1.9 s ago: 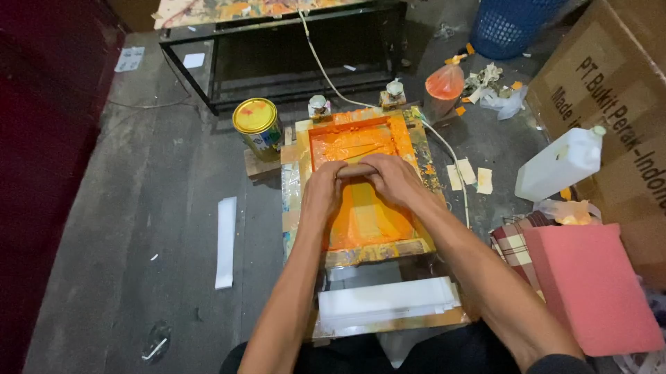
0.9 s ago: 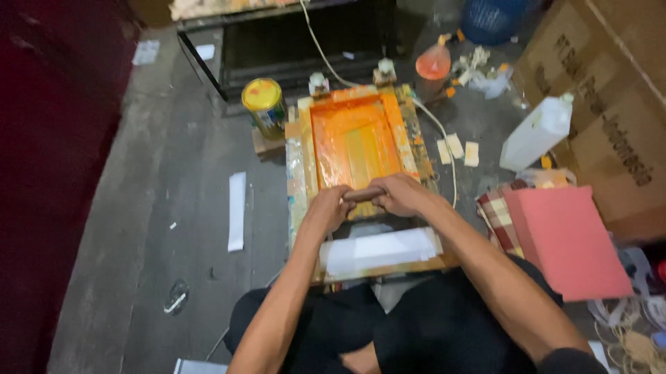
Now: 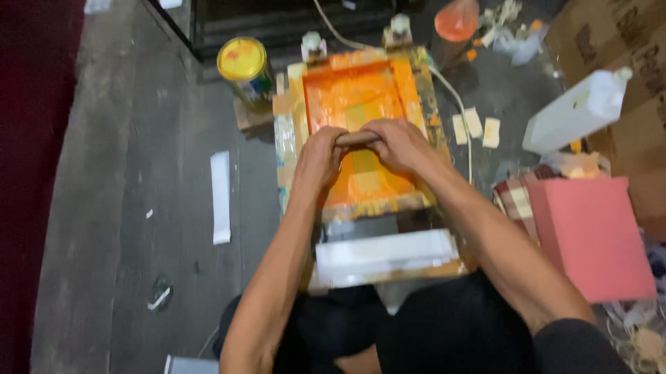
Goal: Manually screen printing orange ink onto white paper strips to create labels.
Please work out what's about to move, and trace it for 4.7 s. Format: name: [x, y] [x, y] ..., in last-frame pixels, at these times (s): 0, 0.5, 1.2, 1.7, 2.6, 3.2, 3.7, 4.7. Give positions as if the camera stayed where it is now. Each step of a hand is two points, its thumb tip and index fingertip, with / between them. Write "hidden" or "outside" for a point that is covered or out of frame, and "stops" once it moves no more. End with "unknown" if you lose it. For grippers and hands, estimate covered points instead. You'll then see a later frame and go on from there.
wooden squeegee: [356, 139] [380, 279] [357, 104] [364, 201] [385, 268] [352, 88] [370, 229] [386, 287]
left hand: [338, 147]/[350, 138] [345, 205]/[357, 196] [342, 128]/[349, 113] [343, 173]/[352, 163] [342, 193]/[353, 183] [332, 129]/[344, 114] [341, 185]/[354, 173] [354, 193]/[354, 187]
right hand: [377, 144]/[363, 138] [388, 201]/[375, 200] [377, 121]/[362, 118] [381, 169]/[369, 166] [387, 190]/[376, 189] [375, 120]/[360, 115] [383, 179]/[374, 180] [387, 197]/[377, 190]

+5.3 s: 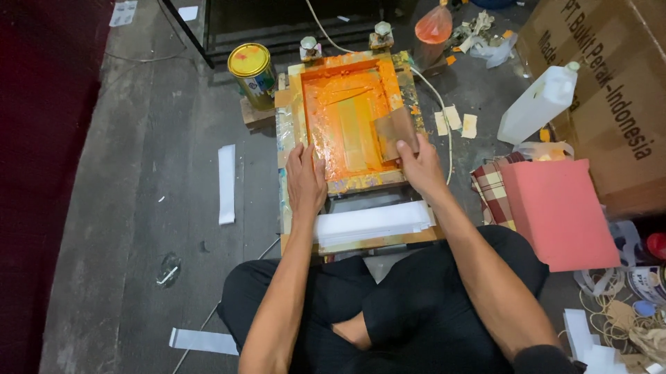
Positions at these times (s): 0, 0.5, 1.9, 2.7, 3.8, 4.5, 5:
orange-inked wooden screen frame: [351, 121] [347, 118] [350, 123] [351, 107] [346, 74] [350, 89] [350, 116]
white paper strip: hidden hidden hidden hidden [350, 137] [375, 176] [374, 206]
left hand: [322, 159]/[313, 146] [322, 160]/[313, 145] [330, 180]/[310, 158] [325, 158]/[293, 125] [305, 89]/[269, 66] [317, 124]/[304, 106] [334, 181]/[325, 167]
right hand: [395, 144]/[401, 147] [397, 150]/[406, 152] [404, 158]/[429, 154] [406, 153]/[430, 124] [365, 171]/[363, 167] [396, 200]/[397, 201] [413, 196]/[413, 199]

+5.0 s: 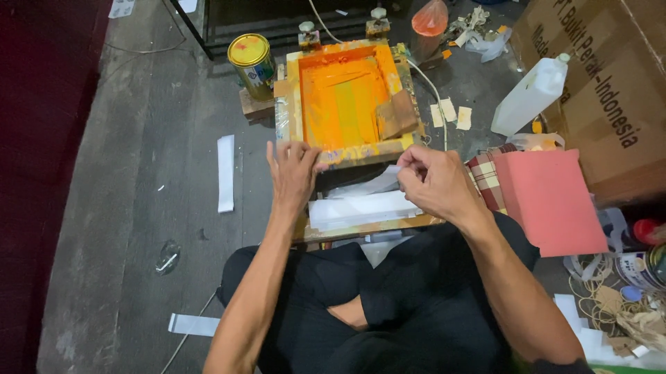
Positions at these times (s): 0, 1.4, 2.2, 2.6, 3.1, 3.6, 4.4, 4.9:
white paper strip: [366, 185] [193, 138] [229, 138] [236, 155] [236, 159] [239, 158] stops
left hand: [329, 165]/[320, 152] [163, 138]/[192, 141] [215, 190]/[215, 188] [222, 193]/[220, 191] [221, 193]/[222, 187] [232, 192]/[233, 186] [236, 172]/[229, 169] [225, 173]/[225, 168]
right hand: [404, 175]/[404, 178] [198, 147]/[195, 143] [237, 169]/[236, 160] [244, 189]/[243, 184] [239, 189]/[233, 179] [247, 188]/[249, 183] [245, 182]/[248, 175] [248, 183]/[246, 174]

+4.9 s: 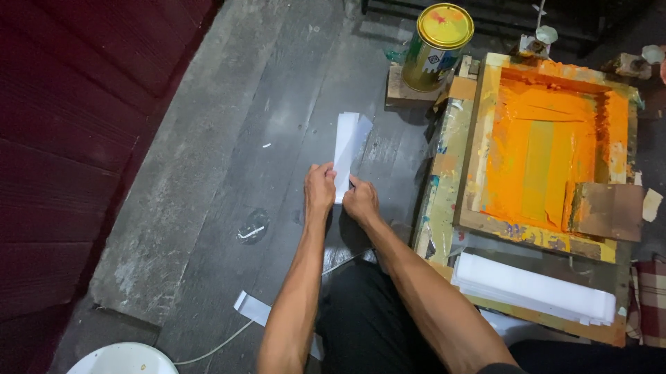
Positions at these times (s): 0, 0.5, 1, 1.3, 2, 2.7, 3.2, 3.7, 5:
stack of blank white paper strips: [534, 288] [534, 288] [534, 288] [534, 288] [534, 288] [534, 288] [501, 310] [496, 303] [491, 308]
left hand: [332, 172]/[332, 165] [325, 180]/[328, 179] [326, 180]/[328, 181] [329, 180]/[328, 181] [369, 197]/[374, 189] [561, 289]/[558, 280] [489, 327]/[499, 291] [486, 321]/[497, 293] outside
right hand: [350, 192]/[349, 177] [352, 191]/[350, 177] [350, 190]/[348, 173] [352, 190]/[351, 170] [385, 193]/[381, 200] [568, 299]/[557, 279] [530, 343]/[525, 311] [517, 330]/[519, 297] outside

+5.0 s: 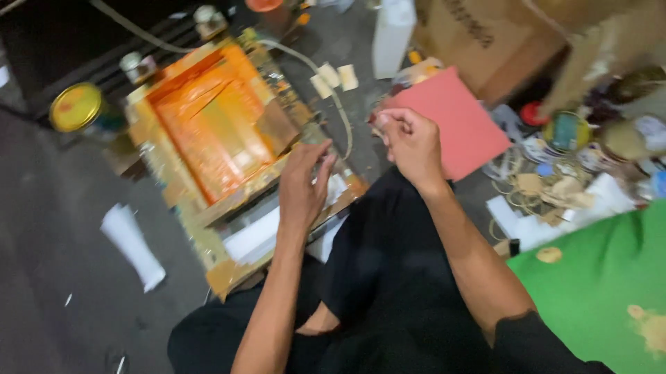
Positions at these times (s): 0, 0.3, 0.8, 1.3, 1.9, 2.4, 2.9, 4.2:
stack of blank white paper strips: [273, 226] [273, 226] [273, 226] [294, 213] [289, 216] [291, 217] [295, 213] [289, 221]
left hand: [334, 157]/[331, 142] [417, 143]/[421, 114] [393, 159]/[396, 138] [284, 239]/[266, 209] [281, 234]/[274, 213] [279, 235]/[257, 212] [270, 245]/[244, 218] [255, 260]/[234, 239]
right hand: [385, 120]/[381, 116] [456, 121]/[441, 116] [408, 142]/[399, 131] [312, 208]/[302, 185] [327, 185]/[315, 179] [328, 208]/[311, 174] [335, 186]/[326, 174] [328, 194]/[327, 181]

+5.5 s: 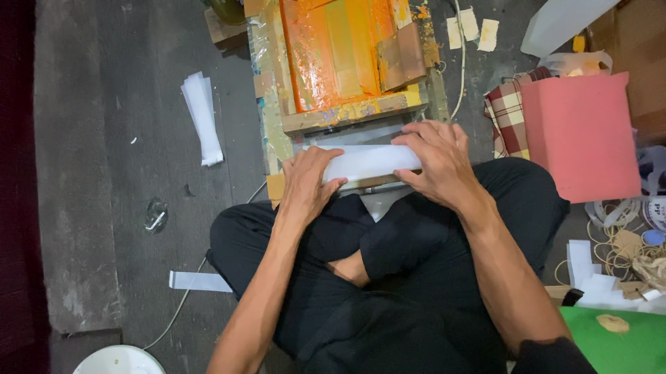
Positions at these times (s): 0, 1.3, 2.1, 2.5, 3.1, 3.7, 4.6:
orange-inked wooden screen frame: [340, 50] [340, 50] [340, 50] [340, 50] [340, 50] [338, 41] outside
white paper strip: [369, 159] [373, 143] [358, 154] [370, 117] [375, 105] [402, 143] [357, 91]
left hand: [347, 180]/[344, 150] [346, 158]/[337, 120] [326, 176]/[317, 140] [336, 174]/[325, 142] [357, 185]/[350, 152] [330, 129]/[315, 112] [305, 20]/[269, 8]
right hand: [396, 175]/[392, 142] [407, 144]/[403, 131] [396, 142]/[394, 138] [415, 122]/[412, 119] [419, 122]/[417, 118] [449, 134]/[441, 121] [380, 143]/[368, 123]

